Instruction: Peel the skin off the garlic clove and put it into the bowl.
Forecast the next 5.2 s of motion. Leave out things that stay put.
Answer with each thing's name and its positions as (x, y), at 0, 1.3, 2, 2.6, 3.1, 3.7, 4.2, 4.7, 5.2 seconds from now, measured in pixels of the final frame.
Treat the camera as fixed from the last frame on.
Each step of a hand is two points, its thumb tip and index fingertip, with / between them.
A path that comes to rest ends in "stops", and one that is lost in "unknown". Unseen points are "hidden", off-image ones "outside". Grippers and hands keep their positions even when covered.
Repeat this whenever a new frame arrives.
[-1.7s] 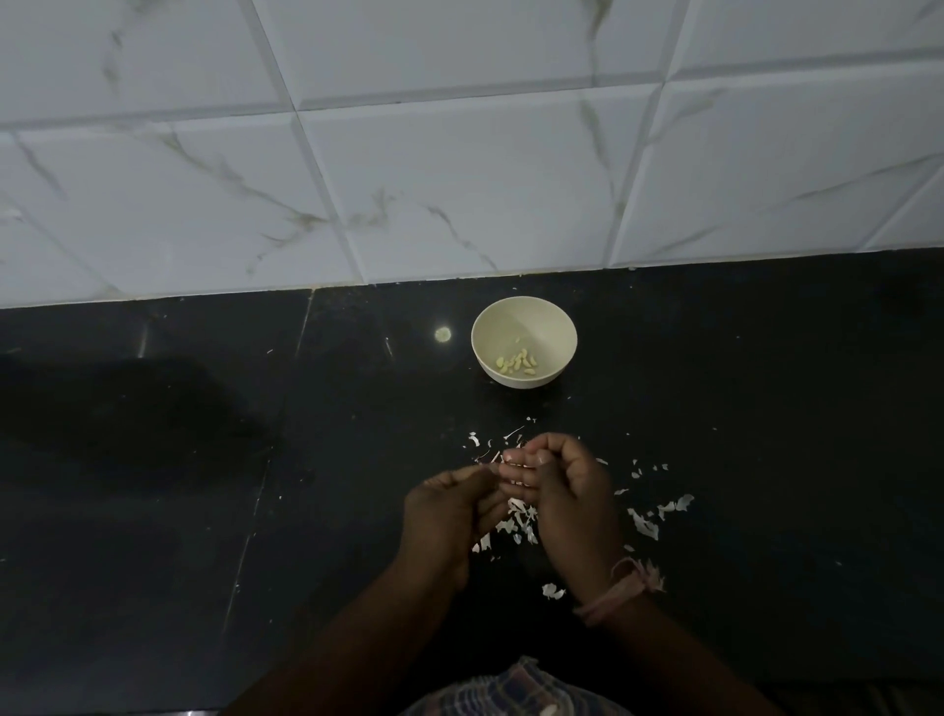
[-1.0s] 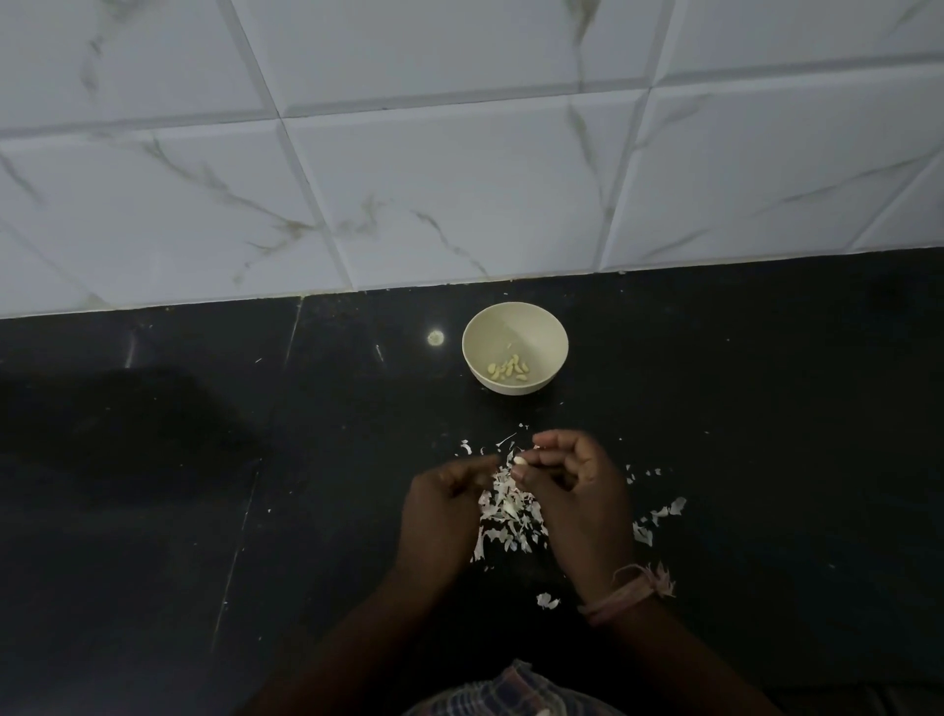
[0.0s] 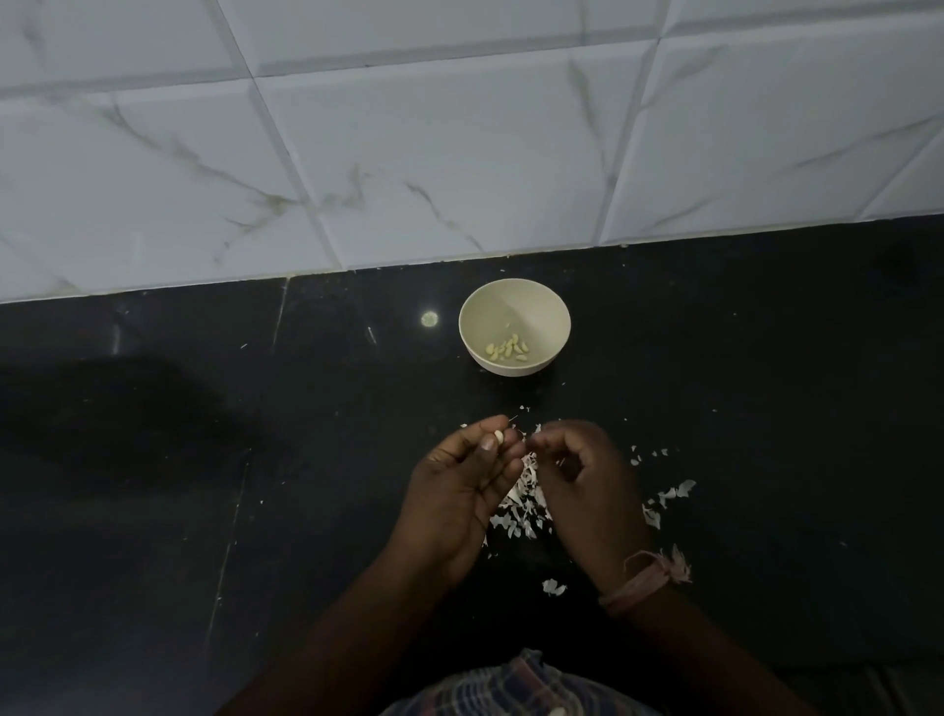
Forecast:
small garlic clove: (499, 437) (506, 456) (514, 449) (512, 447) (517, 449) (518, 451) (512, 442) (521, 437) (520, 433)
left hand: (492, 440)/(506, 426) (495, 450)/(513, 447) (502, 453)/(504, 430) (500, 450)/(494, 439) (517, 459)/(493, 430) (512, 458)/(496, 429) (503, 450)/(489, 425) (512, 438)/(493, 417) (518, 442)/(496, 419)
right hand: (536, 458)/(528, 447) (529, 443)/(519, 453) (555, 450)/(544, 431) (526, 455)/(519, 441) (524, 458)/(527, 453) (528, 442)/(521, 455) (541, 443)/(531, 449) (531, 440)/(530, 434) (522, 441)/(520, 442)

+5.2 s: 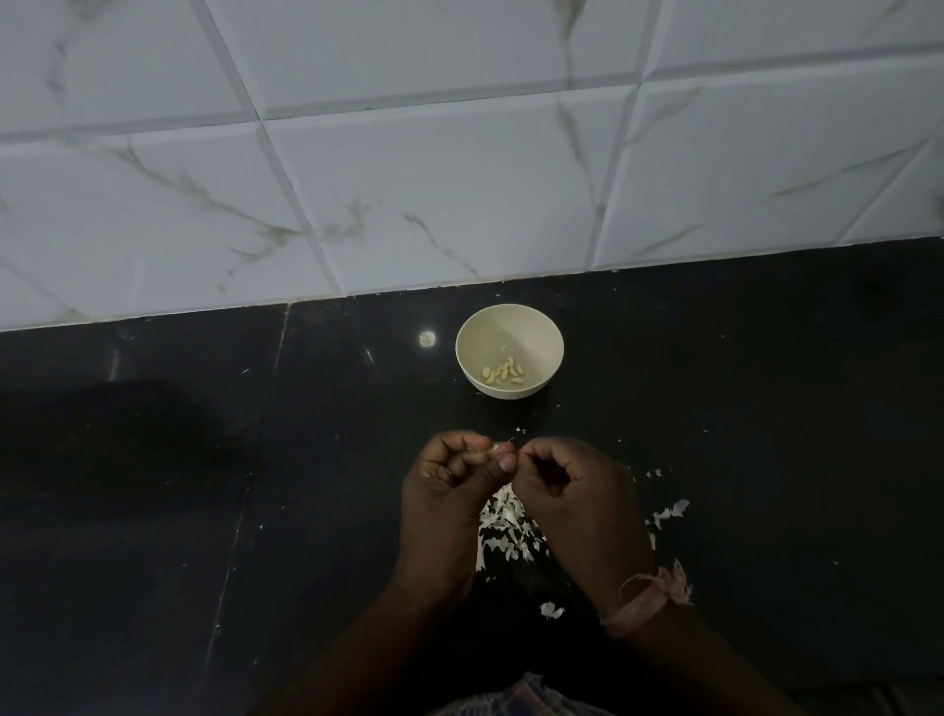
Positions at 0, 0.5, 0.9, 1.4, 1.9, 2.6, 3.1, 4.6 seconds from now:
small garlic clove: hidden hidden hidden hidden hidden hidden (544, 507) (536, 489)
left hand: (513, 465)/(491, 443) (511, 456)/(488, 426) (501, 440)/(487, 420) (499, 377)/(481, 373) (541, 477)/(551, 463) (563, 525)/(575, 513) (518, 509)/(524, 503) (530, 497)/(539, 479)
right hand: (517, 464)/(515, 465) (522, 446)/(517, 460) (540, 432)/(532, 447) (550, 450)/(542, 461) (604, 510)/(597, 510) (607, 528)/(610, 536) (559, 522)/(546, 511) (541, 487)/(531, 490)

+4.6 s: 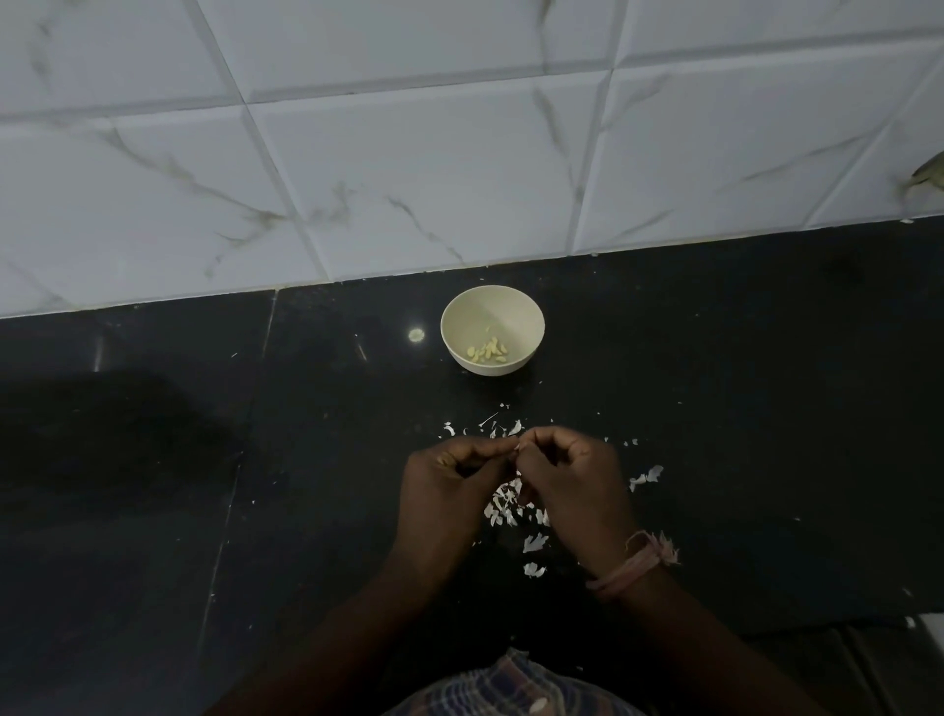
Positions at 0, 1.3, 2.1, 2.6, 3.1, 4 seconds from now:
small garlic clove: (516, 449) (507, 417) (501, 405) (493, 403) (490, 409) (504, 423)
left hand: (510, 456)/(518, 439) (498, 424)/(505, 411) (487, 408)/(496, 401) (482, 412)/(485, 398) (485, 412)/(488, 400) (496, 432)/(510, 431)
right hand: (521, 448)/(511, 450) (514, 412)/(504, 427) (508, 402)/(498, 412) (537, 421)/(517, 422) (490, 407)/(493, 404) (517, 425)/(505, 425)

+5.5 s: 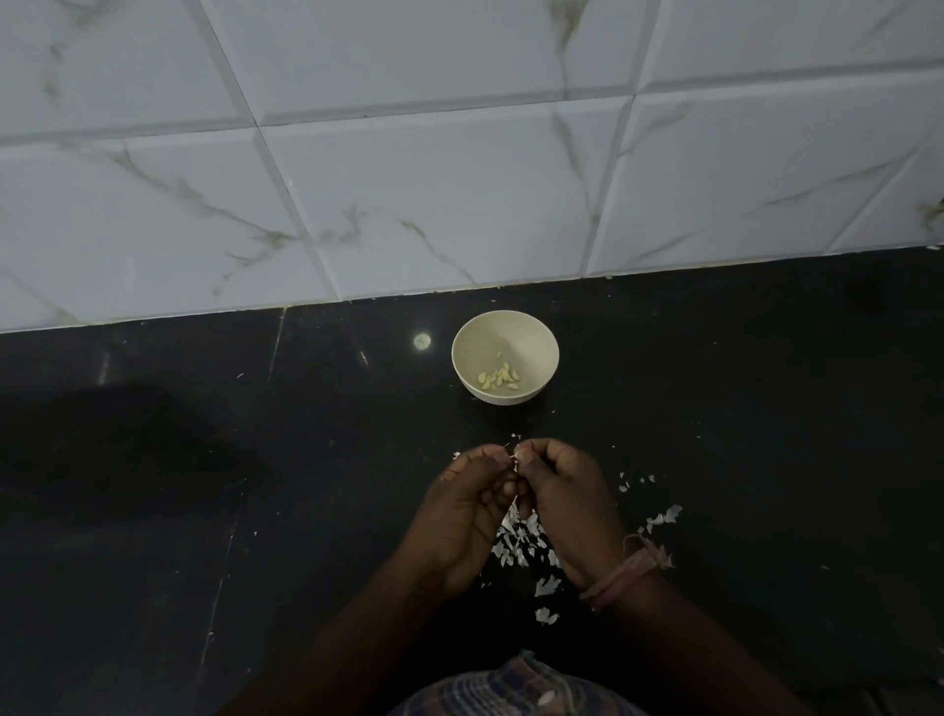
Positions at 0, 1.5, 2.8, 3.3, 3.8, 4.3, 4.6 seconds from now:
small garlic clove: (513, 459) (514, 484) (523, 495) (521, 493) (506, 483) (505, 473) (503, 463)
left hand: (510, 460)/(512, 455) (509, 490)/(520, 479) (517, 503)/(532, 485) (514, 499)/(532, 478) (501, 489)/(512, 466) (500, 484)/(507, 469) (499, 472)/(513, 465)
right hand: (520, 450)/(507, 457) (513, 491)/(516, 492) (521, 499)/(521, 510) (521, 496)/(519, 504) (557, 476)/(539, 486) (541, 480)/(538, 458) (522, 470)/(513, 424)

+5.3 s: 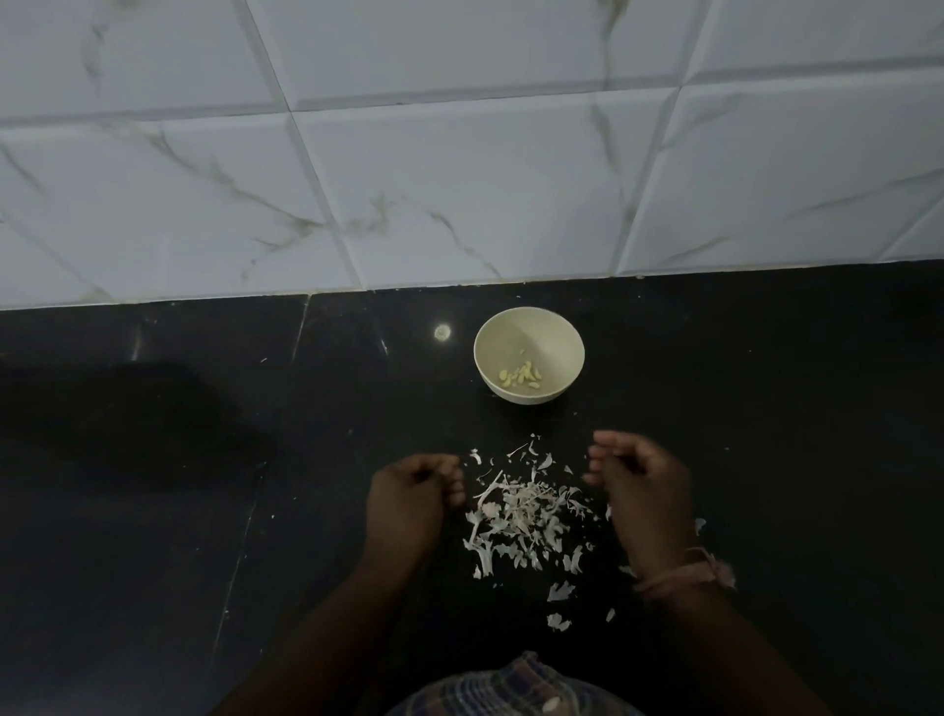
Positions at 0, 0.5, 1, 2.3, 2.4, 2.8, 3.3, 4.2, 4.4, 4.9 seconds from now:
left hand: (444, 470)/(458, 467) (484, 488)/(483, 495) (496, 521)/(506, 514) (543, 538)/(548, 536) (542, 542)/(547, 537) (525, 538)/(530, 528) (525, 523)/(523, 512) (529, 445)/(532, 437) (558, 458)/(552, 470) (574, 513)/(592, 505)
right hand: (603, 453)/(595, 436) (590, 447)/(579, 455) (557, 526)/(559, 536) (564, 535)/(569, 541) (558, 540)/(567, 543) (568, 550)/(568, 550) (550, 520)/(539, 522) (621, 419)/(619, 410) (680, 474)/(680, 471) (685, 524)/(680, 534)

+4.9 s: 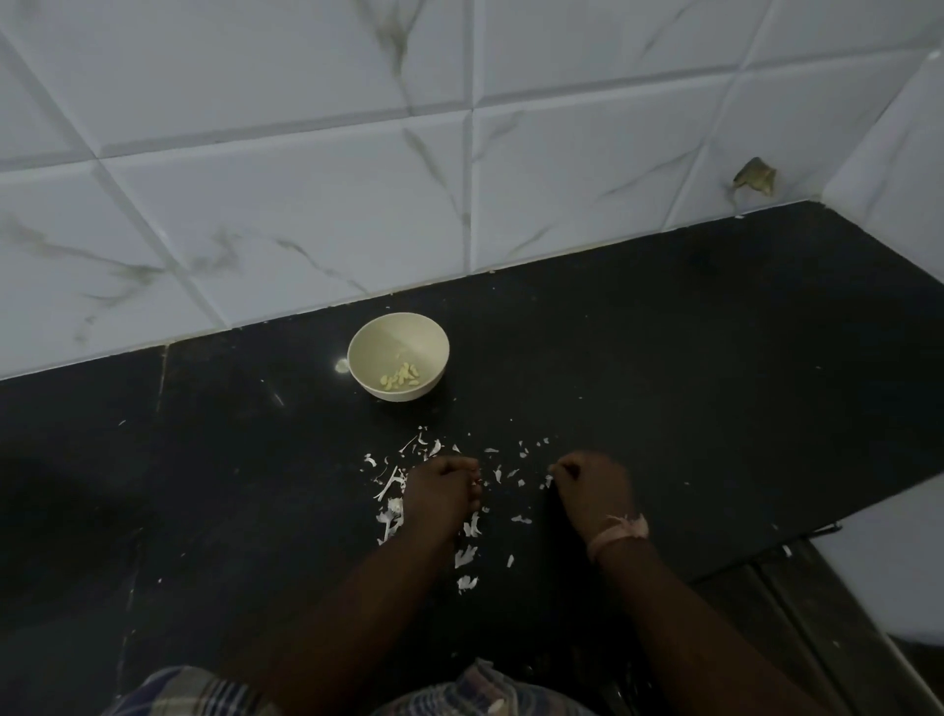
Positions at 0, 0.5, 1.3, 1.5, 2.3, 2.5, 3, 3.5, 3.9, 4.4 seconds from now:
slender garlic clove: (552, 475) (476, 473) (428, 453) (424, 465) (420, 455) (417, 452) (399, 448) (405, 450) (408, 450) (414, 464)
left hand: (463, 481)/(476, 470) (471, 484)/(481, 477) (425, 463)/(425, 452) (420, 474)/(422, 462) (415, 466)/(423, 456) (421, 461)/(427, 437) (394, 458)/(396, 441) (404, 457)/(406, 445) (406, 453)/(426, 447) (408, 471)/(428, 468)
right hand: (555, 464)/(554, 474) (481, 477)/(482, 470) (434, 454)/(427, 451) (430, 467)/(419, 471) (422, 460)/(416, 467) (424, 453)/(417, 457) (439, 459)/(430, 457) (416, 449)/(411, 447) (425, 447)/(411, 451) (423, 460)/(413, 459)

